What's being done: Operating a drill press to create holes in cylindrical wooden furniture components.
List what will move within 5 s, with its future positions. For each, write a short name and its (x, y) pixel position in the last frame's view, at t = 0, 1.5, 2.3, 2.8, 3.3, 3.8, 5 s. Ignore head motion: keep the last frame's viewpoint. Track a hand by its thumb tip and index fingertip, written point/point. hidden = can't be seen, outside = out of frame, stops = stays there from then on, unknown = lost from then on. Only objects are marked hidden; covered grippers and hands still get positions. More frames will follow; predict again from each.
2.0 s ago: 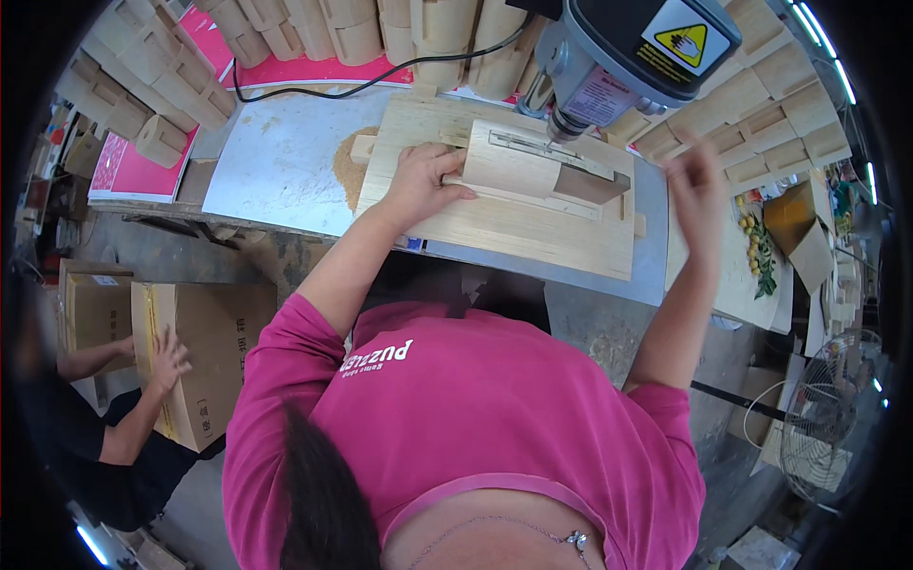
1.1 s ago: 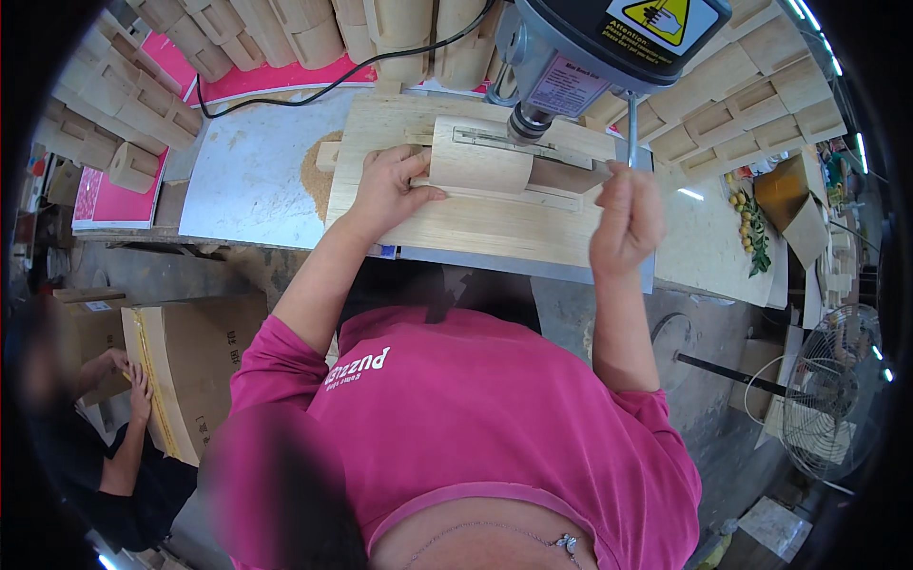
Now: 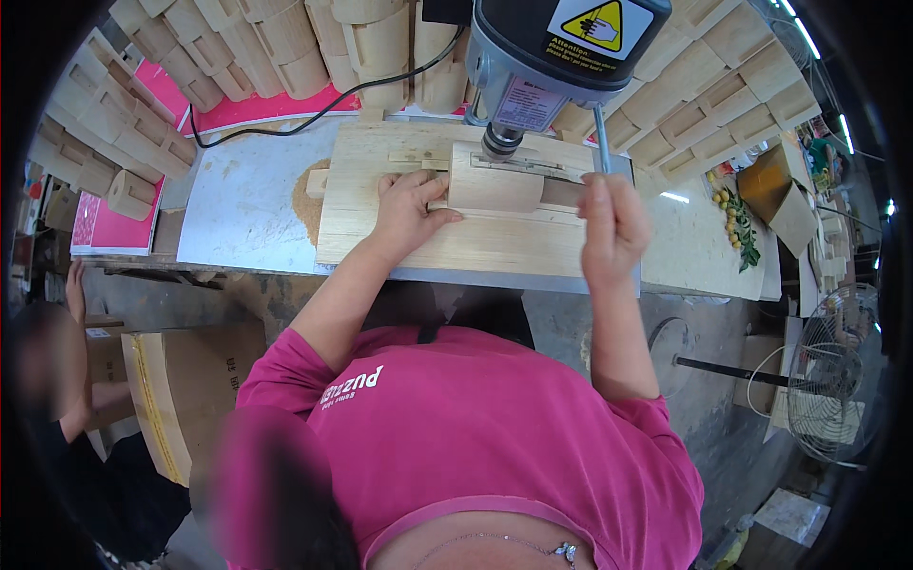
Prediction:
grooved wooden cylinder: (496, 180) (275, 219) (369, 239) (452, 235) (480, 179) (461, 178) (457, 175)
wooden drilling jig with guide arm: (561, 195) (485, 277) (517, 259) (526, 255) (541, 196) (534, 191) (528, 183)
drill press feed lever with red knob: (603, 154) hidden (662, 20) (662, 20) hidden hidden (585, 139)
left hand: (456, 220)/(455, 181) (233, 211)/(250, 213) (335, 213)/(342, 229) (399, 196)/(416, 230) (443, 225)/(433, 178) (426, 219)/(423, 180) (423, 219)/(414, 188)
right hand: (586, 182)/(583, 185) (521, 250)/(517, 253) (557, 266)/(561, 241) (539, 255)/(544, 231) (555, 194)/(564, 172) (657, 88)/(663, 71) (570, 180)/(568, 172)

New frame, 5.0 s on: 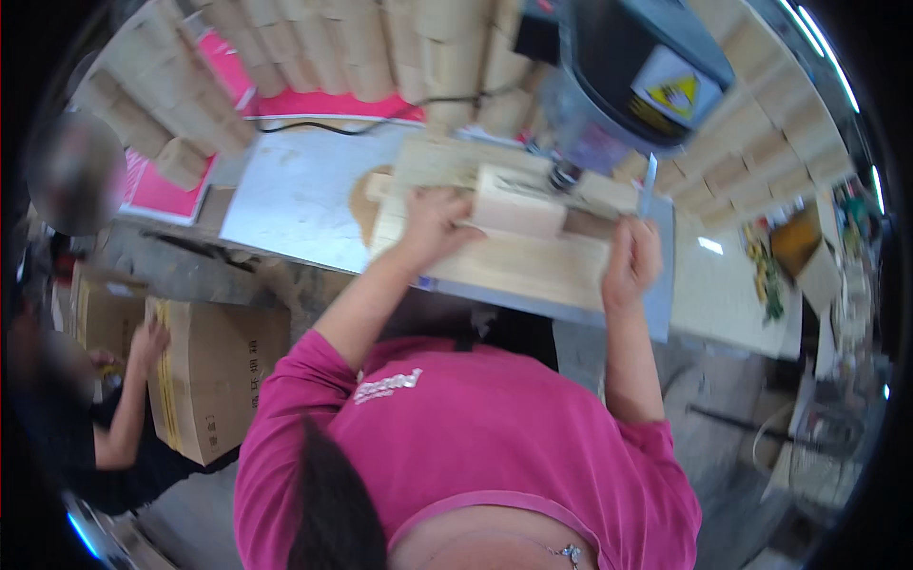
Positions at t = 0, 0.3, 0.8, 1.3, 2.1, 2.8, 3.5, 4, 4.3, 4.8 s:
grooved wooden cylinder: (519, 204) (539, 210) (560, 219) (556, 215) (551, 214) (358, 242) (439, 267) (443, 264) (457, 271) (504, 277)
wooden drilling jig with guide arm: (585, 224) (608, 234) (624, 234) (605, 237) (609, 239) (530, 332) (560, 302) (564, 299) (566, 301) (573, 294)
drill press feed lever with red knob: (646, 192) (664, 190) (697, 185) (651, 207) (734, 95) stops
left hand: (480, 240)/(477, 209) (506, 246)/(501, 213) (521, 247)/(516, 219) (512, 246)/(517, 211) (522, 244)/(514, 218) (308, 209)/(325, 217) (418, 238)/(401, 259) (423, 241)/(401, 264) (438, 247)/(410, 270) (493, 256)/(466, 275)
right hand: (626, 229)/(626, 221) (735, 108)/(721, 115) (720, 186)/(704, 186) (633, 232)/(623, 231) (619, 237)/(624, 216) (587, 329)/(588, 305) (601, 313)/(605, 293) (603, 306)/(606, 281) (603, 308)/(607, 286) (583, 301)/(587, 281)

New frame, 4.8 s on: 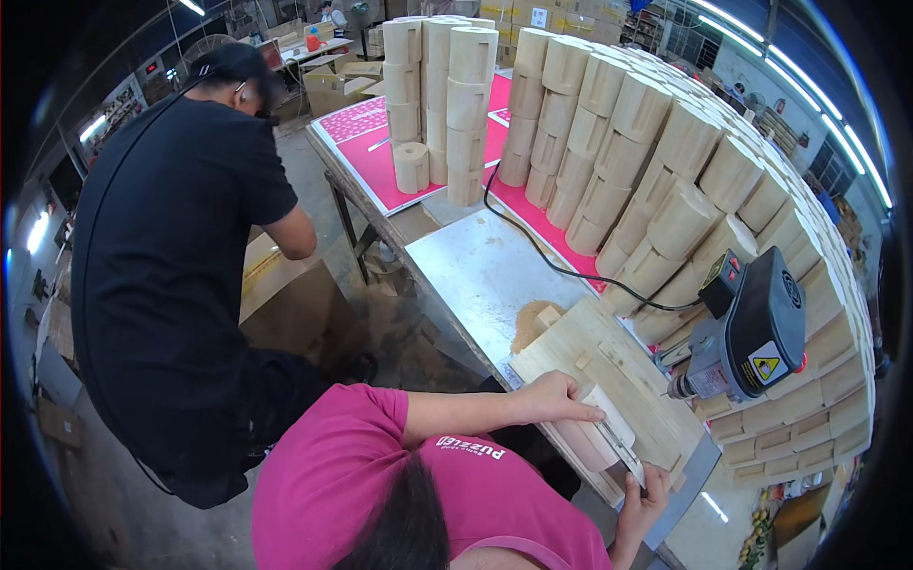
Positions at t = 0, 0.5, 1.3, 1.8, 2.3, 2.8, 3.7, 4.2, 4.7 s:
grooved wooden cylinder: (593, 430) (591, 425) (590, 406) (582, 401) (579, 408) (580, 407) (637, 402) (635, 395) (628, 394)
wooden drilling jig with guide arm: (623, 470) (616, 467) (620, 446) (617, 450) (612, 454) (614, 456) (666, 445) (663, 435) (660, 434)
left hand: (598, 412)/(568, 415) (594, 400)/(574, 404) (593, 380)/(582, 383) (569, 382)/(564, 372) (545, 423)/(566, 387) (537, 418)/(557, 390) (591, 407)/(605, 383) (595, 405)/(610, 368) (589, 406)/(607, 377)
right hand: (627, 479)/(639, 466) (621, 468)/(637, 458) (616, 461)/(654, 446) (596, 474)/(649, 461) (596, 481)/(645, 471) (597, 481)/(648, 466) (644, 470)/(690, 455) (640, 460)/(674, 446) (640, 455)/(679, 445)

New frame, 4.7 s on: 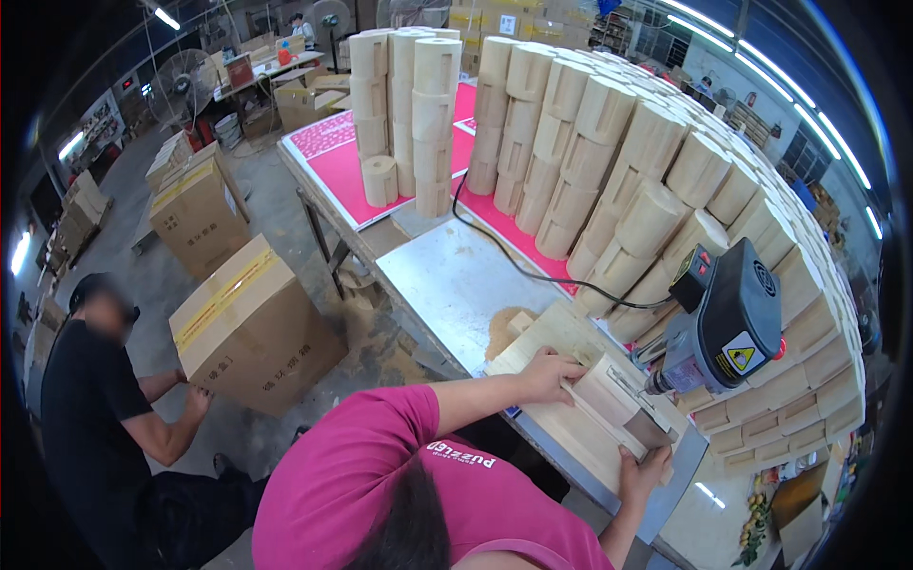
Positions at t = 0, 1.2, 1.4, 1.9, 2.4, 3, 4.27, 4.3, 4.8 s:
grooved wooden cylinder: (608, 392) (605, 390) (606, 392) (614, 390) (594, 385) (615, 403) (621, 405) (622, 405) (630, 406)
wooden drilling jig with guide arm: (643, 429) (642, 431) (643, 431) (649, 433) (621, 416) (650, 442) (655, 442) (656, 442) (663, 446)
drill press feed lever with red knob: hidden hidden hidden hidden (702, 428) (769, 347) (742, 416) (753, 400) (778, 354)
left hand: (569, 407)/(586, 377) (565, 402)/(578, 379) (567, 401)/(584, 378) (569, 400)/(582, 378) (566, 400)/(577, 382) (578, 412)/(589, 393) (584, 415)/(596, 389) stops
right hand: (626, 451)/(664, 439) (811, 339)/(803, 331) (778, 322)/(769, 315) (788, 338)/(778, 354) (679, 435)/(676, 442) (776, 330)/(767, 348) (735, 401)/(728, 411) (755, 377)/(747, 392) (693, 429)/(708, 410)

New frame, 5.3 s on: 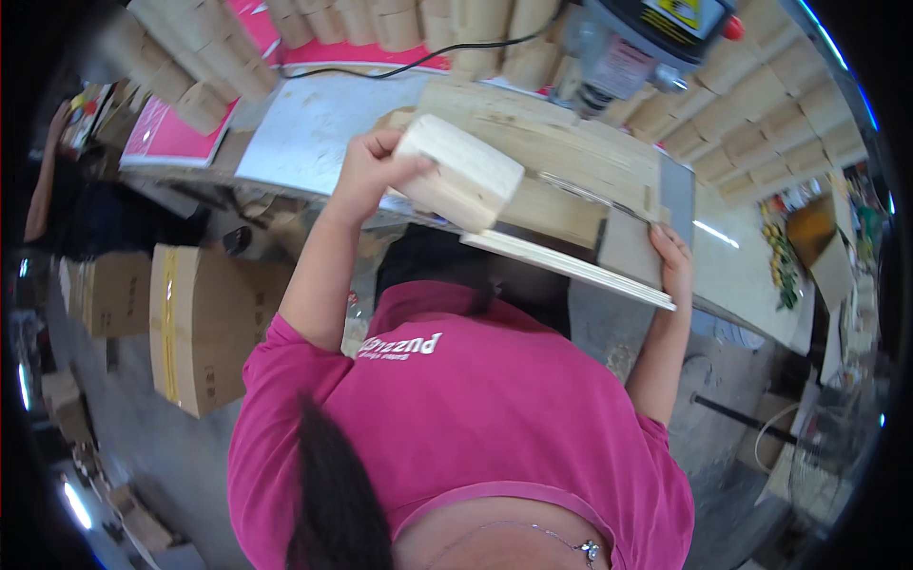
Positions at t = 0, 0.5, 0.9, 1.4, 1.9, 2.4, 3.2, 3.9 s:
grooved wooden cylinder: (458, 172) (341, 141) (303, 133) (309, 133) (235, 130) (167, 128) (134, 126) (120, 109)
wooden drilling jig with guide arm: (606, 254) (570, 257) (580, 218) (587, 218) (600, 227) (605, 230) (602, 228) (598, 223)
left hand: (427, 164)/(425, 157) (288, 135)/(316, 127) (318, 148)/(293, 135) (335, 154)/(280, 137) (233, 150)/(242, 137) (160, 153)/(169, 131) (132, 138)/(158, 94) (112, 131)/(136, 93)
right hand: (647, 228)/(636, 223) (629, 234)/(622, 229) (639, 233)/(638, 217) (617, 233)/(638, 209) (624, 242)/(636, 225) stops

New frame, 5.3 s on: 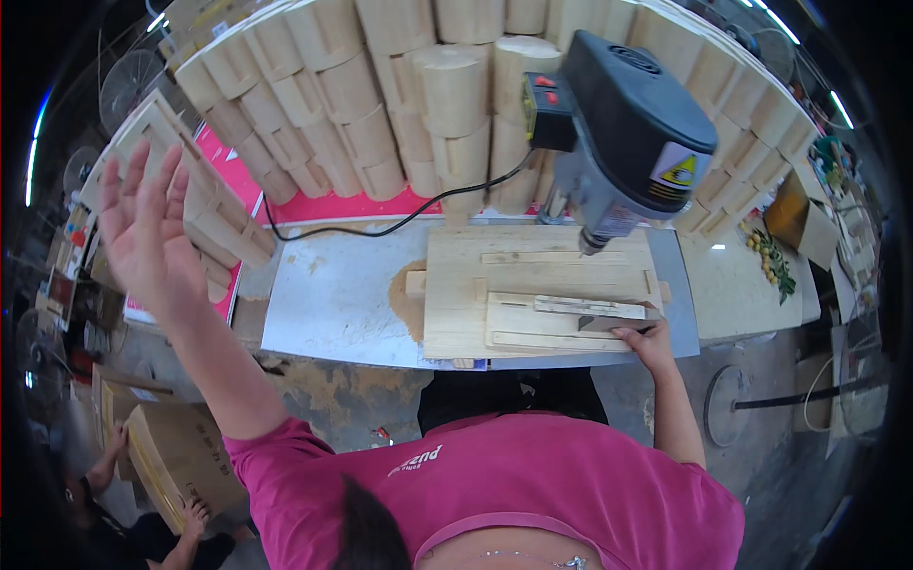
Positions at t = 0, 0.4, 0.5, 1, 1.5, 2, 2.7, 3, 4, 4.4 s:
wooden drilling jig with guide arm: (585, 321) (579, 314) (574, 312) (579, 311) (572, 308) (580, 312) (590, 311) (590, 311) (604, 314) (614, 276)
grooved wooden cylinder: (452, 90) (452, 90) (452, 90) (452, 90) (428, 81) (429, 201) (485, 324) (489, 319) (539, 309) (558, 269)
right hand: (611, 330)/(621, 308) (600, 325)/(612, 303) (598, 326)/(610, 303) (600, 326)/(612, 301) (597, 323)/(608, 298) (611, 316)/(619, 295) (624, 307)/(627, 285) (623, 307)/(627, 285) (616, 316)/(626, 290) (625, 275)/(637, 253)

